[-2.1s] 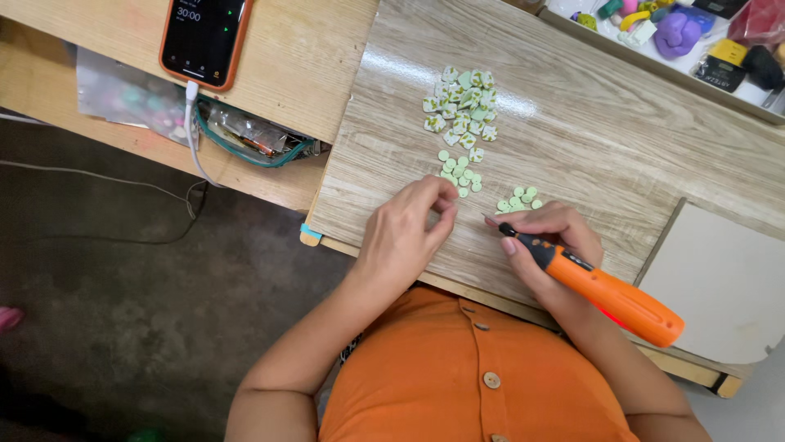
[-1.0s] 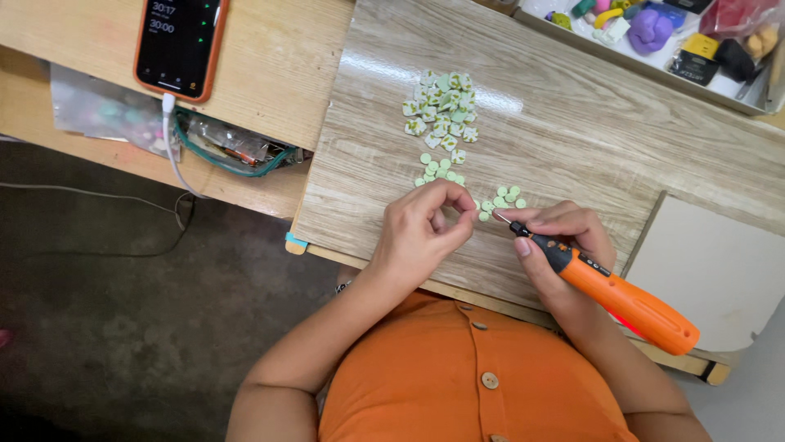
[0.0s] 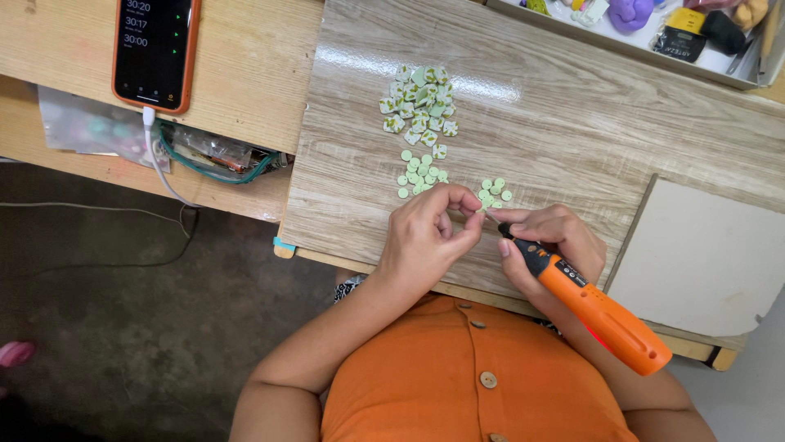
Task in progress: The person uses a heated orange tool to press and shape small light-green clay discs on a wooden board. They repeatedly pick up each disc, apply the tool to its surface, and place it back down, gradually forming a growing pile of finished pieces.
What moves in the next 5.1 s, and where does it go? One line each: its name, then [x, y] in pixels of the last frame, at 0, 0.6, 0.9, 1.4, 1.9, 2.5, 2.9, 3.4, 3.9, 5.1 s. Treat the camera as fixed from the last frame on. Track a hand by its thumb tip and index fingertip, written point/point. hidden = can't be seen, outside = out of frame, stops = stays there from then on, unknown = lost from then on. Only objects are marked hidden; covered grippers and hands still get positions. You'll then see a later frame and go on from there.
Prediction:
orange rotary tool: [584, 298] [580, 297] [596, 301] [599, 274] [565, 245] [605, 267] [608, 284] [607, 288] [601, 290] [550, 259]
light-green clay disc: hidden hidden hidden hidden [442, 179] [472, 185] [483, 203] [483, 209] [486, 213] hidden
left hand: [475, 214]/[472, 206] [474, 218]/[474, 211] [477, 218]/[475, 206] [476, 205]/[479, 195] [433, 188]/[442, 171] [466, 195]/[470, 177] [477, 205]/[488, 190] [478, 212]/[489, 195] [480, 216]/[491, 200] [409, 197]/[425, 183]
right hand: [499, 240]/[516, 237] [496, 239]/[514, 237] [513, 240]/[532, 237] [515, 225]/[536, 217] [482, 207]/[498, 196] [514, 218]/[533, 207] [515, 235]/[534, 227] [511, 236]/[529, 233] [510, 238]/[526, 233] [466, 220]/[480, 211]

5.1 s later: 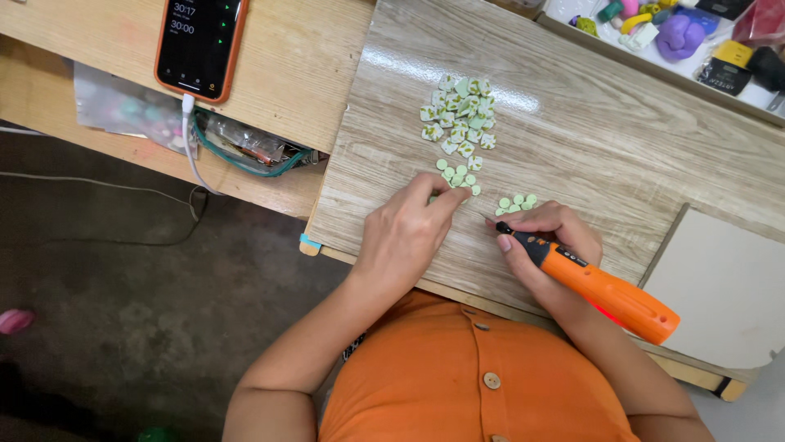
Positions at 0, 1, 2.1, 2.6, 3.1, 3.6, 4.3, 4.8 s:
orange rotary tool: [585, 281] [645, 322] [639, 321] [647, 325] [644, 307] [592, 280] [574, 277] [578, 281]
left hand: [446, 207]/[463, 194] [507, 219]/[522, 210] [511, 225]/[521, 221] [516, 224]/[525, 221] [514, 227]/[514, 221] [440, 211]/[450, 193] [442, 212]/[442, 197] [437, 221]/[446, 207]
right hand: [501, 234]/[517, 227] [551, 263]/[573, 255] [542, 259]/[564, 257] [548, 264]/[568, 261] [559, 247]/[578, 243] [509, 235]/[526, 226] [493, 231]/[506, 224] [497, 235]/[512, 227]

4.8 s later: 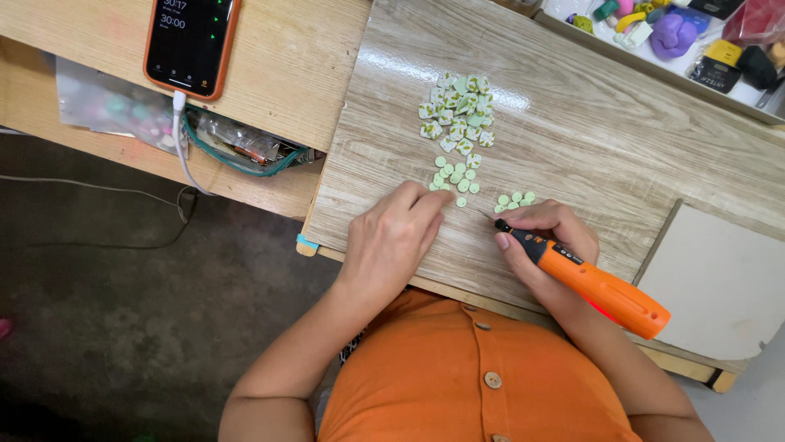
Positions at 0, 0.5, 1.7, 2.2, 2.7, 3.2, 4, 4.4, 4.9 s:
orange rotary tool: [581, 277] [585, 283] [606, 301] [617, 314] [611, 314] [610, 313] [625, 311] [636, 307] [588, 286]
light-green clay disc: hidden hidden [476, 216] [502, 222] [504, 224] [504, 228] [509, 228] [511, 221] hidden
left hand: [439, 220]/[448, 205] [437, 217]/[442, 210] [469, 223]/[478, 210] [495, 234]/[495, 217] [496, 234]/[498, 221] [497, 233]/[499, 222] [501, 236]/[506, 223] [499, 230]/[504, 223] [449, 215]/[463, 202]
right hand: [499, 233]/[514, 224] [501, 239]/[516, 231] [517, 255]/[536, 244] [528, 261]/[547, 254] [527, 256]/[544, 252] [525, 256]/[542, 251] [533, 262]/[554, 255] [557, 250]/[576, 247] [504, 242]/[520, 233]

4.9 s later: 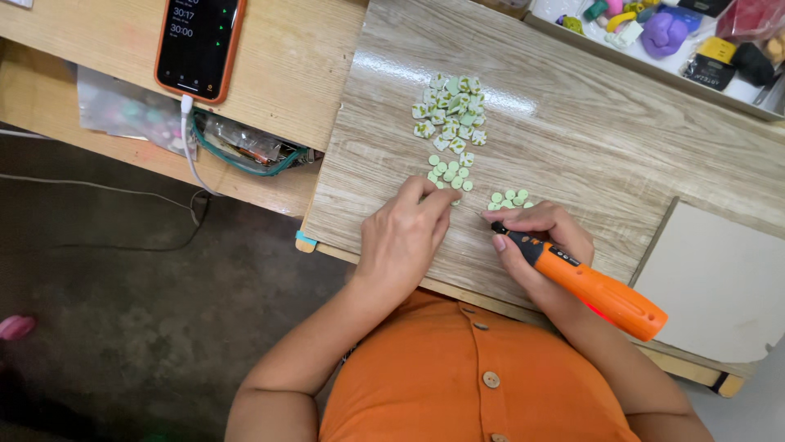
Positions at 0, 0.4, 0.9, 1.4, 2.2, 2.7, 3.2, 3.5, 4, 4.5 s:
orange rotary tool: [577, 279] [588, 284] [617, 304] [603, 302] [615, 307] [610, 280] [605, 268] [617, 286] [612, 295] [610, 297]
light-green clay disc: [455, 201] [470, 210] [488, 221] [488, 223] [496, 226] hidden hidden hidden hidden hidden
light-green clay disc: hidden hidden hidden hidden hidden [469, 184] [483, 196] [492, 204] [495, 216] [496, 218]
left hand: [441, 210]/[454, 198] [446, 212]/[455, 203] [479, 222]/[492, 215] [481, 223]/[490, 214] [484, 227]/[492, 216] [460, 197]/[474, 177] [461, 188]/[464, 183] [483, 215]/[493, 191] [486, 216]/[500, 207] [488, 219]/[500, 209]
right hand: [494, 237]/[510, 228] [503, 237]/[519, 230] [525, 257]/[544, 248] [513, 254]/[531, 244] [524, 257]/[541, 249] [526, 233]/[544, 226] [515, 221]/[532, 215] [529, 236]/[547, 225] [520, 247]/[537, 236] [519, 247]/[535, 238]

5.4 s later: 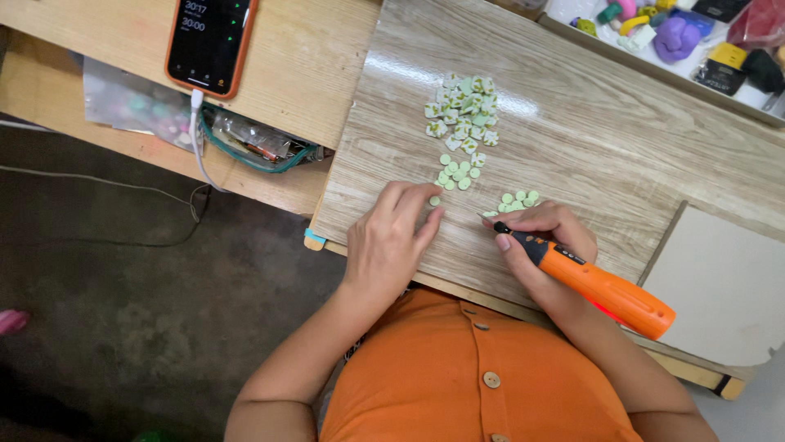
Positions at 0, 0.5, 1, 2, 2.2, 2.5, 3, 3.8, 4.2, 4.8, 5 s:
orange rotary tool: [583, 279] [568, 266] [578, 274] [611, 306] [610, 306] [609, 306] [618, 297] [590, 257] [622, 284] [637, 305] [637, 307]
light-green clay disc: [434, 200] [431, 207] [439, 207] [504, 221] [503, 221] [503, 222] [495, 217] hidden hidden hidden hidden
light-green clay disc: hidden hidden hidden hidden hidden hidden hidden hidden [489, 198] [514, 222] [516, 225]
left hand: [441, 214]/[444, 196] [432, 215]/[422, 202] [434, 215]/[433, 204] [496, 228]/[494, 221] [494, 229]/[493, 220] [493, 229]/[492, 221] [493, 223]/[491, 214] [457, 188]/[471, 178] [486, 206]/[491, 192] [508, 224]/[516, 211] [510, 227]/[519, 215]
right hand: [499, 234]/[515, 227] [485, 225]/[500, 219] [492, 229]/[507, 223] [528, 245]/[542, 244] [526, 246]/[540, 245] [526, 245]/[539, 245] [533, 239]/[546, 237] [508, 209]/[523, 205] [533, 229]/[548, 225] [544, 251]/[563, 246] [543, 253]/[562, 248]

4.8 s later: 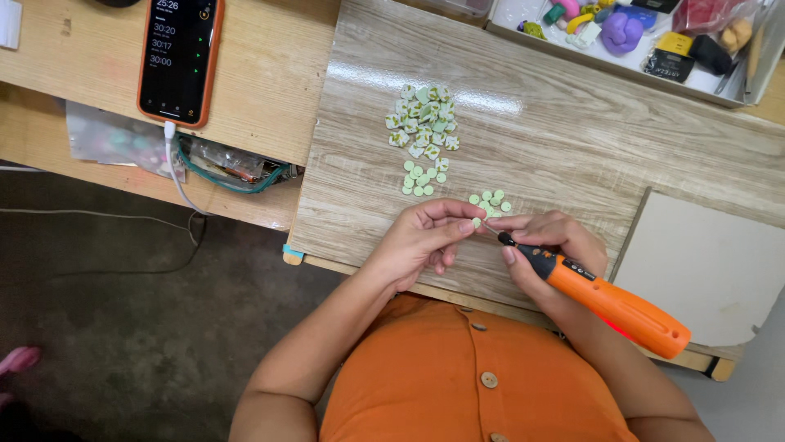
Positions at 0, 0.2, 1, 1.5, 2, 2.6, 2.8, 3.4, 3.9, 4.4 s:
orange rotary tool: [591, 293] [592, 295] [598, 300] [579, 264] [564, 247] [571, 260] [579, 267] [602, 292] [600, 292] [596, 290]
light-green clay disc: hidden hidden hidden hidden hidden [444, 205] [450, 207] [483, 219] [482, 222] [480, 225]
left hand: [469, 224]/[478, 211] [472, 227]/[481, 214] [477, 233]/[485, 219] [461, 221]/[462, 202] [436, 206]/[438, 198] [443, 214]/[440, 199] [445, 212]/[443, 203] [476, 223]/[488, 207] stops
right hand: [502, 248]/[519, 241] [501, 250]/[519, 243] [505, 254]/[521, 248] [496, 223]/[510, 219] [480, 211]/[493, 206] [486, 221]/[501, 215] [493, 225]/[508, 220] [509, 245]/[525, 240] [508, 246]/[525, 241] [503, 246]/[518, 240]

